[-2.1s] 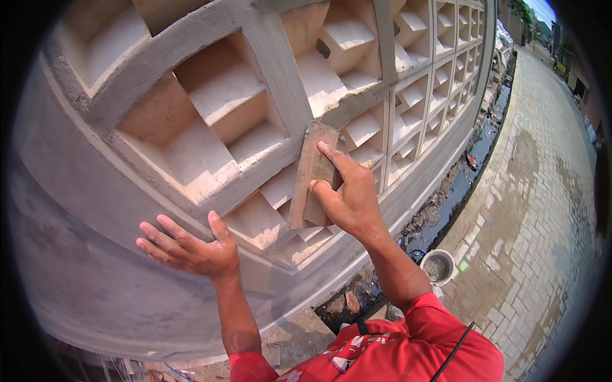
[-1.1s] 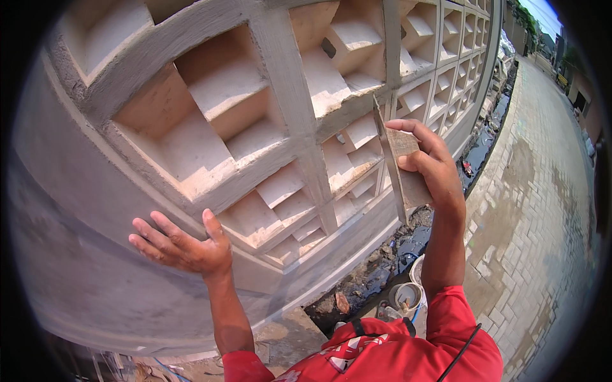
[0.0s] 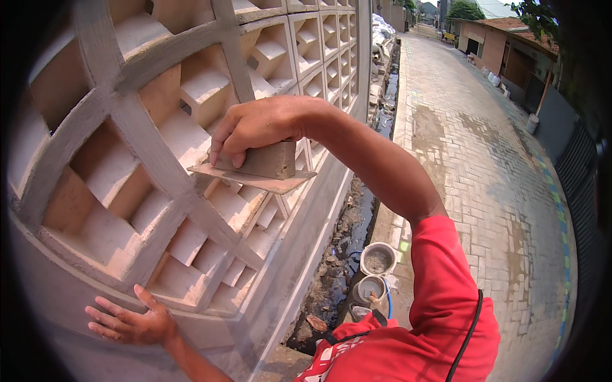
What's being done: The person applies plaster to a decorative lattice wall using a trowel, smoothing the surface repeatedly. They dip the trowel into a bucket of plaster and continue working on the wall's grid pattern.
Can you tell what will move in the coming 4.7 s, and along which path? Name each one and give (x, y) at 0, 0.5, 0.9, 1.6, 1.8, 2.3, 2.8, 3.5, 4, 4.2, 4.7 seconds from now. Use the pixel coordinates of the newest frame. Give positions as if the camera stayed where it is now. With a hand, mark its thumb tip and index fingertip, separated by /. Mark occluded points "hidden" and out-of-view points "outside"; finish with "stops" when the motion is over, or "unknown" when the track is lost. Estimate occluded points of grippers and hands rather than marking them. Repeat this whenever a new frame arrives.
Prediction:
rectangular plastering trowel: (254, 172) (298, 158) (259, 153) (248, 172) (233, 224) (212, 216) (214, 207) (220, 232) (215, 232) (216, 204) (216, 238)
right hand: (241, 162)/(221, 164) (307, 158)/(286, 133) (271, 166)/(256, 137) (254, 173)/(248, 146) (240, 223)/(228, 194) (220, 220)/(217, 186) (220, 207)/(221, 176) (226, 233)/(219, 201) (224, 234)/(219, 200) (224, 201)/(221, 171) (227, 239)/(214, 209)

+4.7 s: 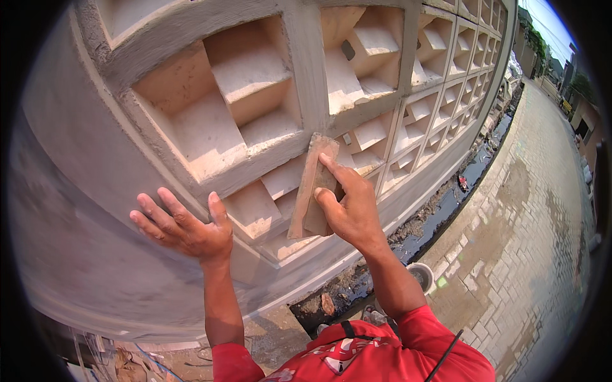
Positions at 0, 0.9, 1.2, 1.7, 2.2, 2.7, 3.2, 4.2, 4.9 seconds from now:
rectangular plastering trowel: (315, 187) (385, 137) (384, 152) (432, 115) (417, 120) (421, 136) (415, 162) (401, 142) (396, 114)
right hand: (326, 192)/(325, 159) (394, 131)/(369, 103) (402, 146)/(370, 117) (438, 108)/(432, 105) (429, 111)/(417, 102) (433, 136)/(414, 122) (428, 159)/(415, 140) (403, 157)/(408, 125) (398, 127)/(399, 94)

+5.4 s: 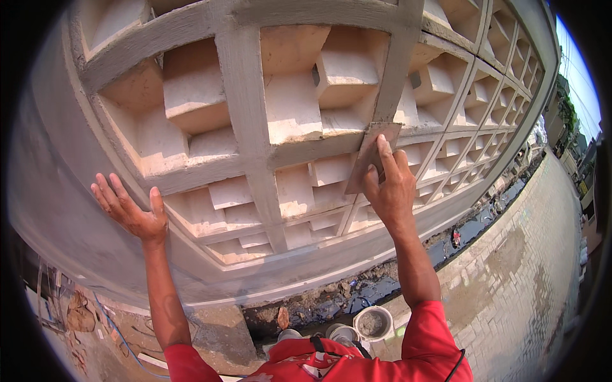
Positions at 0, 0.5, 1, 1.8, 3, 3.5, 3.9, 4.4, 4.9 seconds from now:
rectangular plastering trowel: (371, 159) (371, 168) (374, 173) (407, 104) (412, 88) (402, 99) (377, 141) (390, 119) (430, 117)
right hand: (374, 170)/(381, 136) (376, 180)/(378, 146) (381, 184)/(379, 151) (414, 112)/(412, 73) (418, 96)/(418, 58) (408, 112)/(411, 73) (379, 155)/(382, 119) (392, 134)/(392, 99) (444, 117)/(426, 86)

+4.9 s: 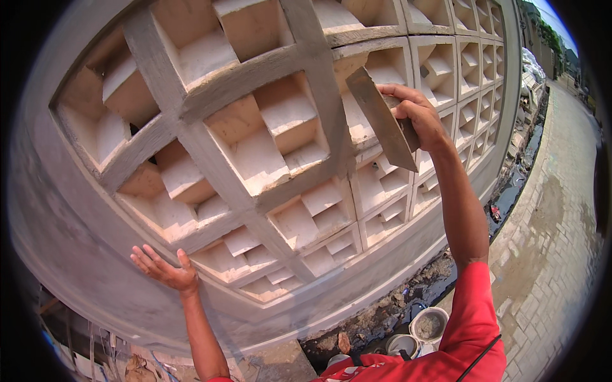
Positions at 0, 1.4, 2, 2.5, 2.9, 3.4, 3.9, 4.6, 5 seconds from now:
rectangular plastering trowel: (384, 119) (350, 162) (349, 162) (359, 155) (358, 194) (356, 188) (341, 102) (301, 101) (207, 146)
right hand: (397, 113)/(371, 92) (363, 170)/(347, 133) (356, 174)/(348, 134) (368, 163)/(354, 129) (364, 200)/(352, 173) (365, 190)/(352, 161) (349, 103)/(336, 69) (314, 82)/(321, 53) (212, 148)/(232, 113)

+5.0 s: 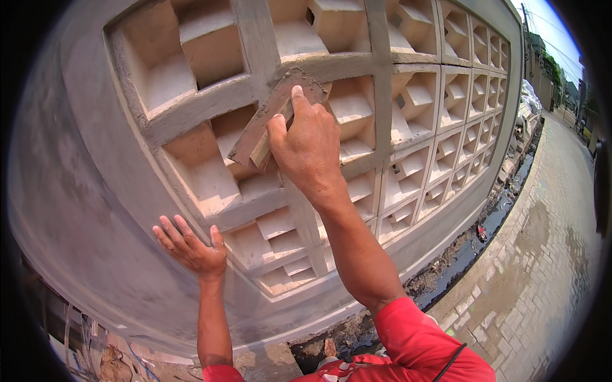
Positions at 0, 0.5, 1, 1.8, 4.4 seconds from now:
rectangular plastering trowel: (274, 120) (312, 102) (304, 105) (286, 109) (413, 359)
left hand: (209, 227)/(175, 214) (220, 226)/(185, 211) stops
right hand: (285, 122)/(301, 96) (322, 89)/(340, 71) (316, 89)/(329, 70) (292, 99)/(302, 74) (422, 359)/(418, 355)

